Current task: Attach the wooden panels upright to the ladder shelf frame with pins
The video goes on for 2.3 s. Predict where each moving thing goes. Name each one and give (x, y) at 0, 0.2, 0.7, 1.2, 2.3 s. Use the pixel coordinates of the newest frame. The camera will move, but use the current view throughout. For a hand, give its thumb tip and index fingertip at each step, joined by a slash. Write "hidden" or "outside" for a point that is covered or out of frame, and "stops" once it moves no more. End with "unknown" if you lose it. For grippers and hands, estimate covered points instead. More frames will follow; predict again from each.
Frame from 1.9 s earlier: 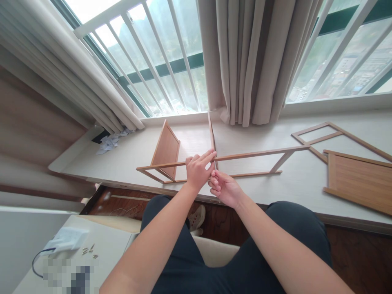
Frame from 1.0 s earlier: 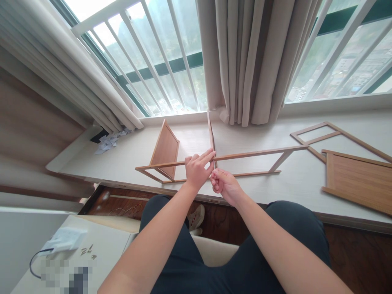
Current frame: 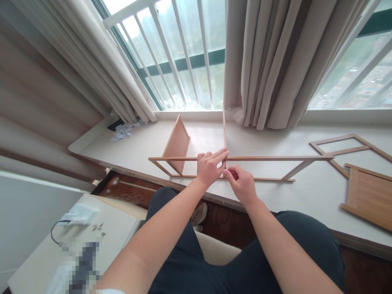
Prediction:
small metal hex key: (227, 166) (227, 167) (228, 169) (227, 172) (234, 172)
left hand: (224, 160)/(229, 153) (225, 161)/(229, 153) (225, 161)/(230, 154) (226, 162)/(231, 155) (215, 179)/(218, 173)
right hand: (224, 171)/(227, 175) (224, 172)/(227, 177) (226, 173)/(228, 177) (226, 177)/(225, 176) (234, 172)/(232, 177)

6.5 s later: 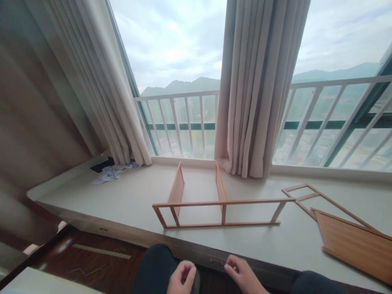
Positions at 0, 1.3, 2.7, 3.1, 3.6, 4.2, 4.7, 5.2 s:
wooden ladder shelf frame with panels: (224, 203) (224, 203) (222, 198) (226, 212) (226, 221) stops
small metal hex key: (225, 265) (238, 251) (237, 247) (239, 250) (230, 241) stops
left hand: (204, 266)/(201, 275) (234, 244)/(233, 249) (225, 208)/(223, 212) (228, 219)/(227, 227) (229, 226)/(228, 235) stops
right hand: (225, 266)/(229, 273) (233, 250)/(231, 249) (236, 247)/(232, 247) (237, 251)/(233, 250) (231, 247)/(229, 251) (231, 247)/(228, 250) (231, 244)/(229, 245) (231, 245)/(230, 245)

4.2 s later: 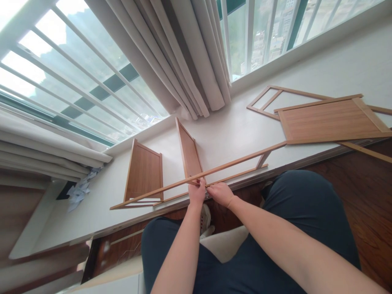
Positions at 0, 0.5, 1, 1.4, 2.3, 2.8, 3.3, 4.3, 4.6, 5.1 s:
wooden ladder shelf frame with panels: (196, 177) (195, 177) (195, 177) (195, 177) (197, 182) (197, 184) (197, 184) stops
small metal hex key: (208, 187) (208, 187) (208, 188) (208, 187) (210, 188) (212, 189) (212, 189) (217, 200) (220, 207) (216, 204)
left hand: (201, 178)/(203, 185) (202, 178)/(204, 185) (202, 178)/(204, 185) (202, 178)/(203, 185) (205, 182)/(207, 189) (205, 183)/(208, 191) (208, 189)/(205, 194) (221, 207)/(225, 213) (224, 206)/(229, 212) (216, 197)/(219, 198)
right hand: (209, 191)/(209, 193) (209, 188)/(209, 189) (209, 189)/(210, 189) (209, 188)/(209, 188) (212, 193)/(210, 190) (213, 194)/(211, 190) (213, 193)/(211, 189) (217, 198)/(218, 205) (220, 201)/(219, 205) (217, 207)/(216, 207)

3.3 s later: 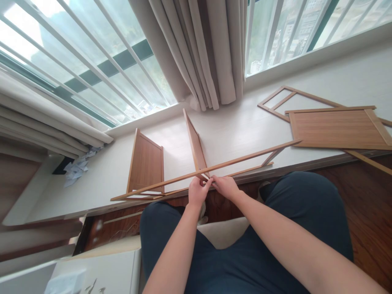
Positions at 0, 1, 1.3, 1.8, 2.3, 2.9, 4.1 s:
small metal hex key: (213, 180) (219, 190) (221, 196) (216, 194) (216, 192) stops
left hand: (210, 179)/(206, 183) (221, 197)/(224, 203) (225, 197)/(228, 203) (216, 188)/(219, 189) stops
right hand: (213, 184)/(211, 180) (219, 188)/(219, 195) (222, 191)/(220, 195) (216, 197)/(215, 197) (215, 196)/(219, 197) (215, 196)/(218, 197) (220, 194)/(219, 197)

